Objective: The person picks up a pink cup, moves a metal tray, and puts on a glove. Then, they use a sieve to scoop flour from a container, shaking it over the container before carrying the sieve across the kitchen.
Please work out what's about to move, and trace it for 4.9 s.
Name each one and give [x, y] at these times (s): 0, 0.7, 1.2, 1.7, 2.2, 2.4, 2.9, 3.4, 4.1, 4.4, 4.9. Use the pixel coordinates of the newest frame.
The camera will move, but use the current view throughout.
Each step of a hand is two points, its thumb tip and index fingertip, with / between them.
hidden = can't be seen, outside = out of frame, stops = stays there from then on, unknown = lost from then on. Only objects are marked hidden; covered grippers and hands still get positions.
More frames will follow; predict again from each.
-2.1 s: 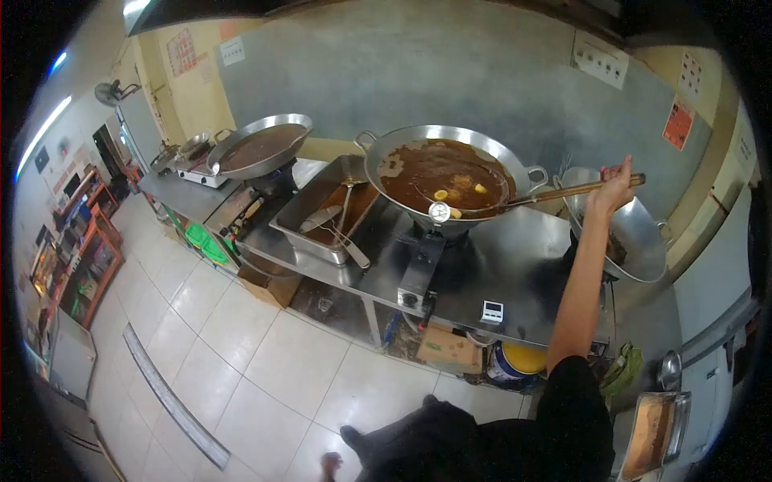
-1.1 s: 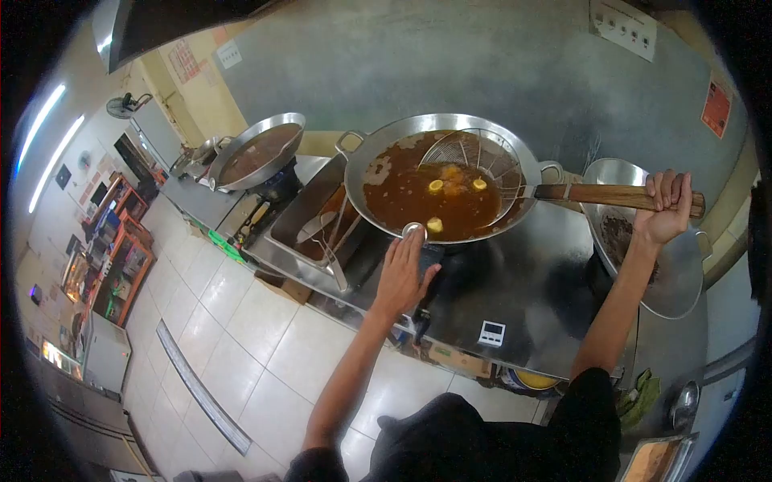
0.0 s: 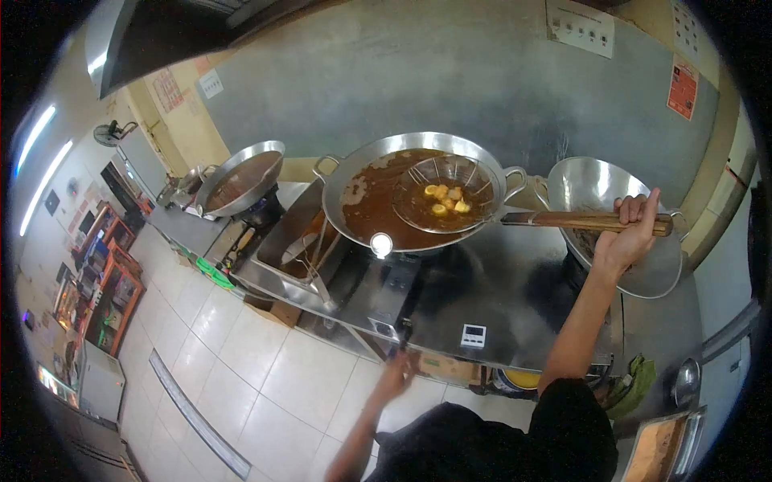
wire skimmer with wooden handle: [519, 218] [506, 214] [529, 202] stops
left hand: [415, 369]/[415, 357] [390, 473]/[386, 470] [387, 451]/[385, 450] outside outside outside outside outside outside outside outside
right hand: [657, 194]/[645, 209] [589, 166]/[593, 171] [592, 273]/[613, 262] outside outside outside unknown

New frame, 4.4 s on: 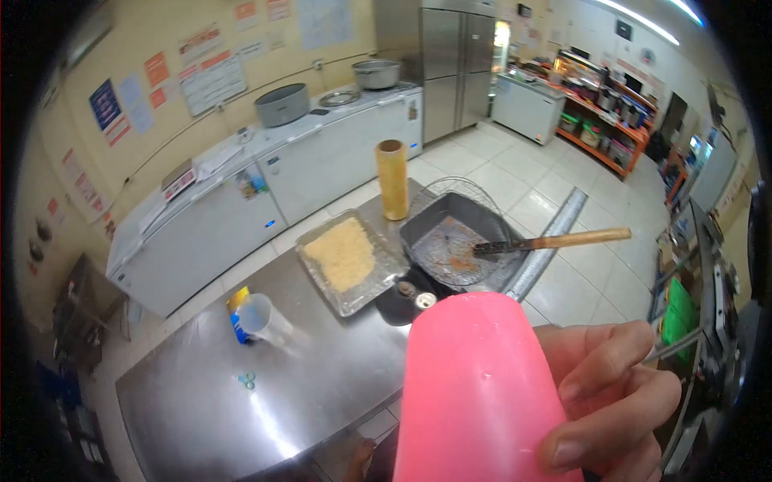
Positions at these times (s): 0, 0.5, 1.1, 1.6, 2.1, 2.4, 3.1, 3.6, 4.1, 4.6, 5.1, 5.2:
pink plastic cup: [480, 392] [351, 426] [284, 388] [340, 364] stops
left hand: [375, 438]/[374, 435] [385, 461]/[380, 455] [392, 469]/[392, 469] [401, 468]/[399, 467] [413, 473]/[412, 472] outside outside outside outside outside outside outside
right hand: outside outside [281, 426]/[253, 370] [341, 382]/[334, 345] [383, 395]/[378, 384] [384, 430]/[384, 426] unknown

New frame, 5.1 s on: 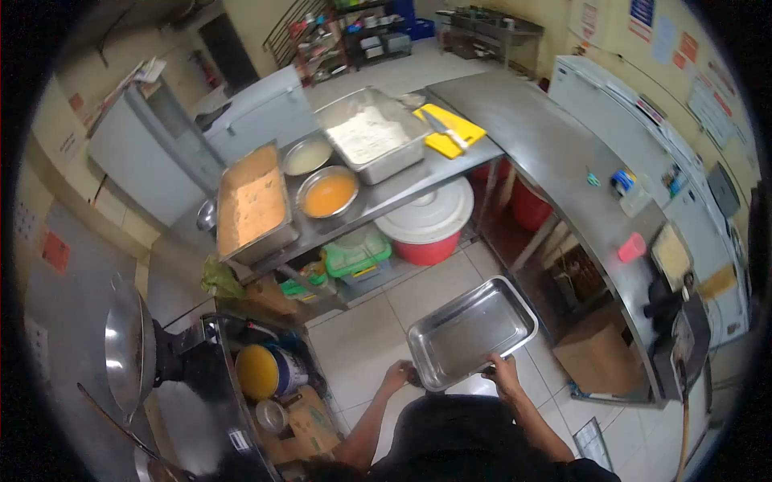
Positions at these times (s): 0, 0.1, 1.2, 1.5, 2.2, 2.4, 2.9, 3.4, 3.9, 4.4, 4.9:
shallow empty metal tray: [472, 334] [498, 347] [589, 313] [576, 232] [575, 174] stops
blue and yellow glove packet: [622, 181] [622, 181] [622, 181] [622, 181] [622, 181] [622, 181] [624, 168] [524, 124] [515, 111] [514, 108] [524, 100]
left hand: [410, 366]/[410, 364] [425, 368]/[426, 367] [505, 382]/[503, 380] [496, 347]/[493, 347] [510, 259]/[506, 263] [537, 219]/[532, 222] [541, 202]/[536, 205] [521, 122]/[531, 131] [494, 111]/[509, 114] [497, 105]/[510, 108] [503, 98]/[520, 103]
right hand: [490, 355]/[489, 352] [514, 373]/[512, 370] [605, 334]/[593, 338] [591, 247]/[580, 250] [604, 177]/[602, 178] [612, 179]/[618, 178] [621, 173]/[625, 166] [551, 134]/[540, 123] [530, 121]/[529, 112] [524, 112]/[524, 111] [546, 113]/[549, 115]

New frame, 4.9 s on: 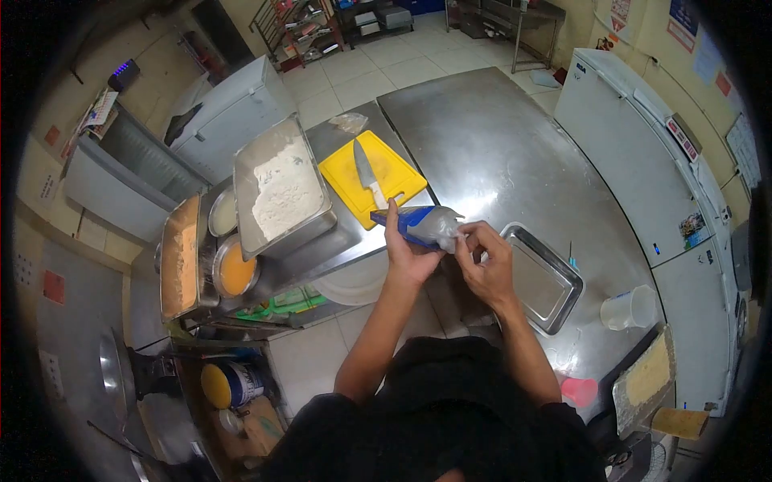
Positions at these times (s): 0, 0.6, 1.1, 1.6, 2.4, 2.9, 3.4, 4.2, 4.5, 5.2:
blue and yellow glove packet: [413, 223] [418, 224] [419, 237] [430, 242] [455, 204] [454, 196] [482, 192] stops
left hand: [389, 201]/[429, 202] [406, 206]/[432, 212] [408, 216]/[433, 230] [419, 231]/[454, 239] [464, 245]/[458, 224] [457, 217]/[460, 210] [453, 224]/[448, 221] [423, 276]/[428, 259] [389, 271]/[379, 254] [392, 294]/[388, 287]
right hand: [463, 242]/[467, 247] [452, 250]/[453, 241] [451, 254]/[457, 254] [464, 248]/[465, 238] [481, 245]/[480, 248] [555, 254]/[548, 265] [557, 267]/[560, 269] [463, 247]/[467, 230] [454, 261]/[462, 235] [462, 271]/[475, 254]

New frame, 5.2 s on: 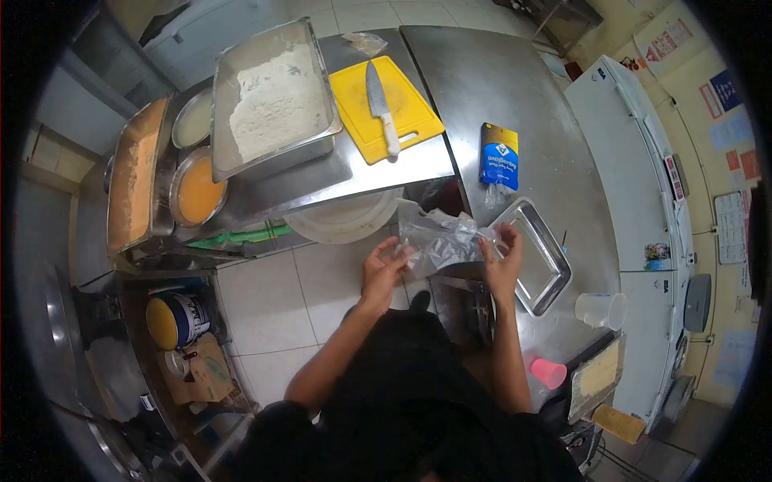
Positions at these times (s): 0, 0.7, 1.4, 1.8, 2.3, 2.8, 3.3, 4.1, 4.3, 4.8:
left hand: [409, 251]/[399, 240] [415, 276]/[405, 260] [405, 262]/[413, 263] [382, 239]/[396, 234] [385, 238]/[391, 222] [354, 213]/[366, 199] [336, 230]/[335, 226] [282, 113]/[270, 101] [271, 111]/[263, 95] [165, 248]/[160, 242]
right hand: [488, 239]/[505, 225] [453, 266]/[455, 266] [426, 271]/[424, 260] [410, 274]/[410, 270] [402, 273]/[402, 268] [374, 298]/[374, 293] [451, 235]/[451, 236] [421, 295]/[422, 297] [414, 280]/[416, 283] [384, 299]/[386, 300]

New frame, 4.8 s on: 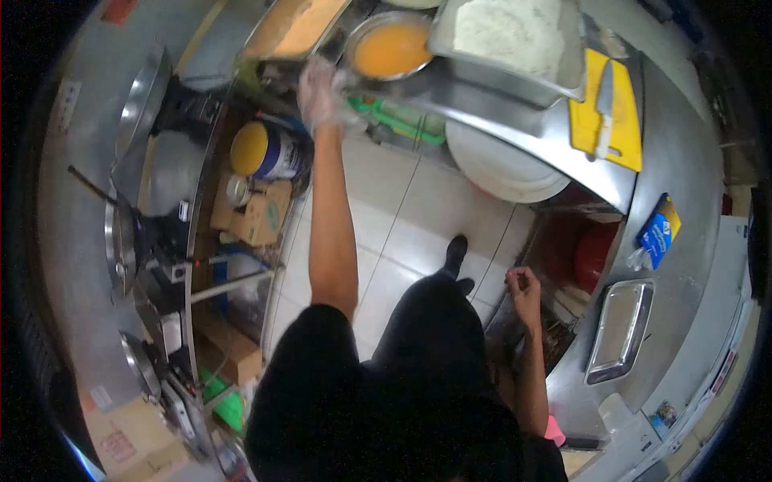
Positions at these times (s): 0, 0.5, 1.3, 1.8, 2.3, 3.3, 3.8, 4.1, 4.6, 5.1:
metal mesh sieve: hidden hidden [409, 146] [425, 173] [561, 1] outside outside outside outside outside
left hand: [331, 74]/[325, 66] [341, 333]/[342, 335] [292, 267]/[295, 267] [326, 209]/[328, 200] [445, 0]/outside outside outside [528, 2]/[523, 2] outside [529, 38]/[535, 46]
right hand: [509, 273]/[509, 276] [410, 188]/[420, 178] [404, 158]/[416, 154] [429, 290]/[439, 276] [566, 91]/[572, 62] [543, 35]/[536, 32] [557, 28]/[558, 26] [540, 27]/[533, 27] [550, 19]/[540, 21] [554, 15]/[545, 14]

